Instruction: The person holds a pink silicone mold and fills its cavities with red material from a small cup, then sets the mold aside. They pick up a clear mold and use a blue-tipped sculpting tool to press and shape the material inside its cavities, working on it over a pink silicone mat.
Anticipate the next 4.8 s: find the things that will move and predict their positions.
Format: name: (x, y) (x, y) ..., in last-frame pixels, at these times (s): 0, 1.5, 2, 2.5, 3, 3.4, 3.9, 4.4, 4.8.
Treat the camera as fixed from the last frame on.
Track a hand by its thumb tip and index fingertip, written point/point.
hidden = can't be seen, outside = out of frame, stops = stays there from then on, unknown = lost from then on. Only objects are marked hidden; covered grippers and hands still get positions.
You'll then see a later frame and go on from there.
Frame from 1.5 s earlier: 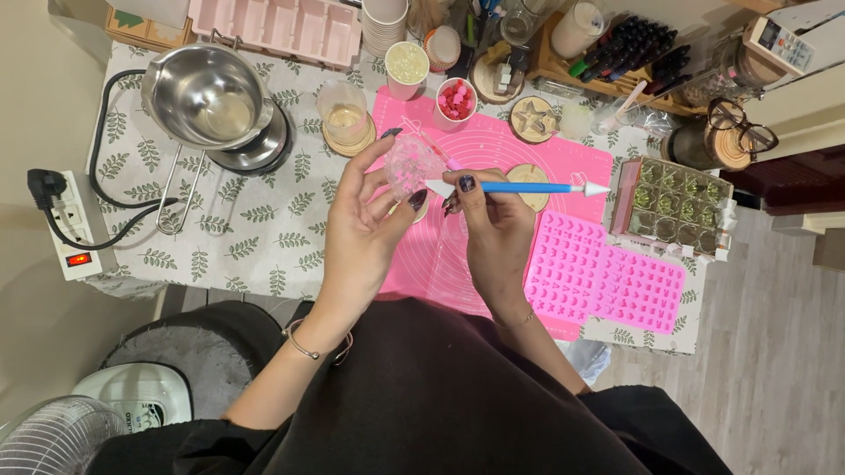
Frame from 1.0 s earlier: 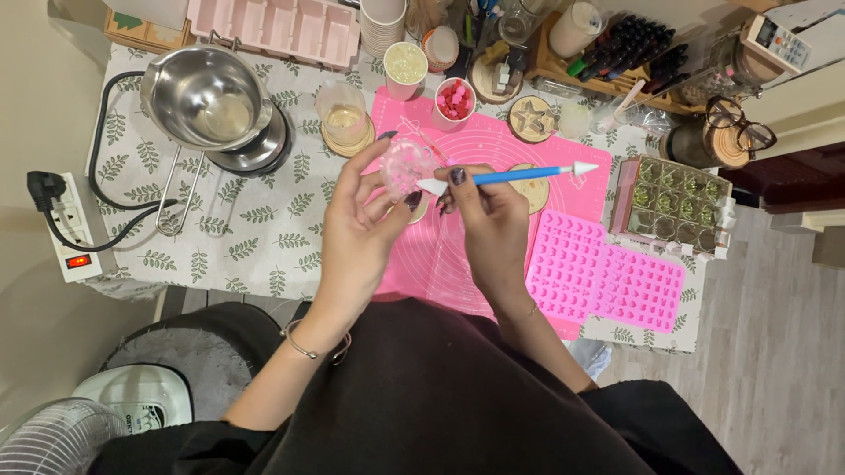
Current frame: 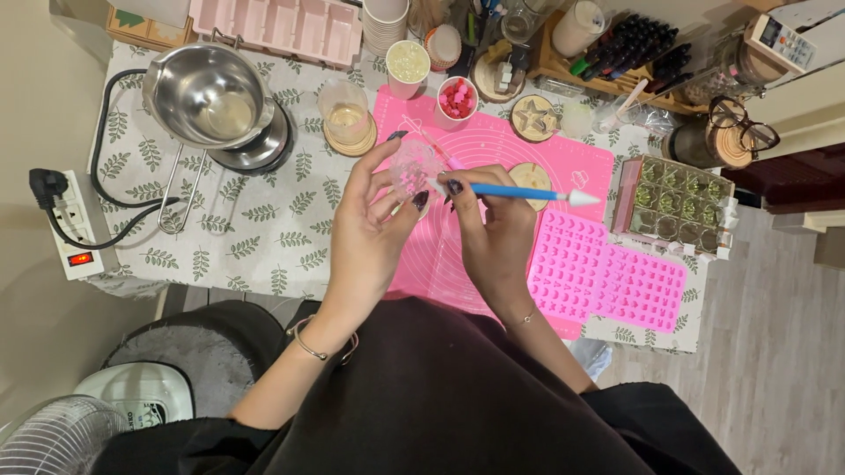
clear round silicone mold: (417, 166) (419, 165) (420, 162) (392, 189) (400, 209) stops
blue sculpting tool with white tips: (512, 191) (504, 190) (512, 194) (500, 182) (460, 221) (456, 218) (455, 216) (470, 215) (473, 219)
left hand: (414, 206)/(398, 142) (419, 205)/(398, 139) (421, 208)/(403, 139) (392, 215)/(387, 168) (387, 213)/(388, 191) stops
right hand: (454, 182)/(445, 177) (476, 177)/(455, 171) (455, 184)/(446, 171) (465, 179)/(455, 169) (450, 215)/(441, 215) (443, 210)/(443, 214) (443, 209)/(441, 211) (459, 206)/(458, 213) (464, 210)/(459, 213)

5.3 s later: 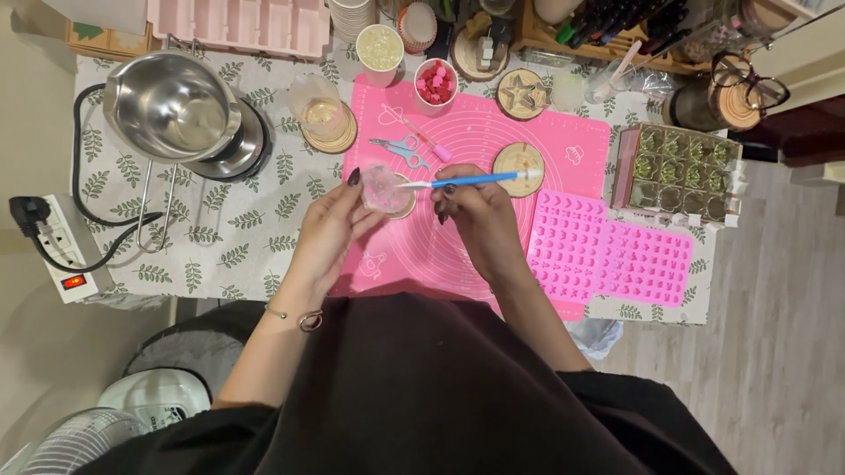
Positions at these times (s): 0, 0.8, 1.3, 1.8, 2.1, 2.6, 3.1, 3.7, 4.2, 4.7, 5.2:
clear round silicone mold: (384, 190) (372, 171) (366, 171) (373, 174) (373, 175) (375, 176) (377, 181) (376, 174) stops
blue sculpting tool with white tips: (471, 179) (514, 190) (505, 196) (501, 163) (494, 163) (501, 170) (490, 152) (493, 163) (488, 156) (484, 166) (491, 165)
left hand: (356, 183)/(378, 183) (327, 167)/(364, 168) (322, 170)/(357, 165) (336, 176)/(361, 177) (333, 174)/(359, 176) (333, 177)/(364, 167) (340, 179)/(365, 178) (340, 178)/(364, 177) (344, 177)/(362, 185) (338, 175)/(353, 180) (340, 175)/(363, 172)
right hand: (453, 193)/(443, 180) (458, 189)/(466, 179) (448, 190)/(455, 183) (455, 177)/(458, 169) (458, 176)/(454, 168) (450, 182)/(454, 173) (448, 172)/(448, 167) stops

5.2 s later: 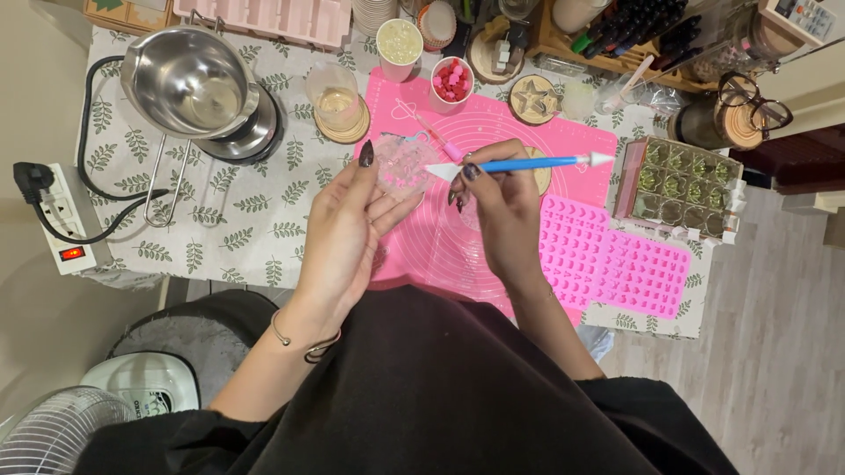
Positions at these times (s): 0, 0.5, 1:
right hand: (471, 170)/(475, 164) (469, 177)/(474, 170) (457, 182)/(461, 174)

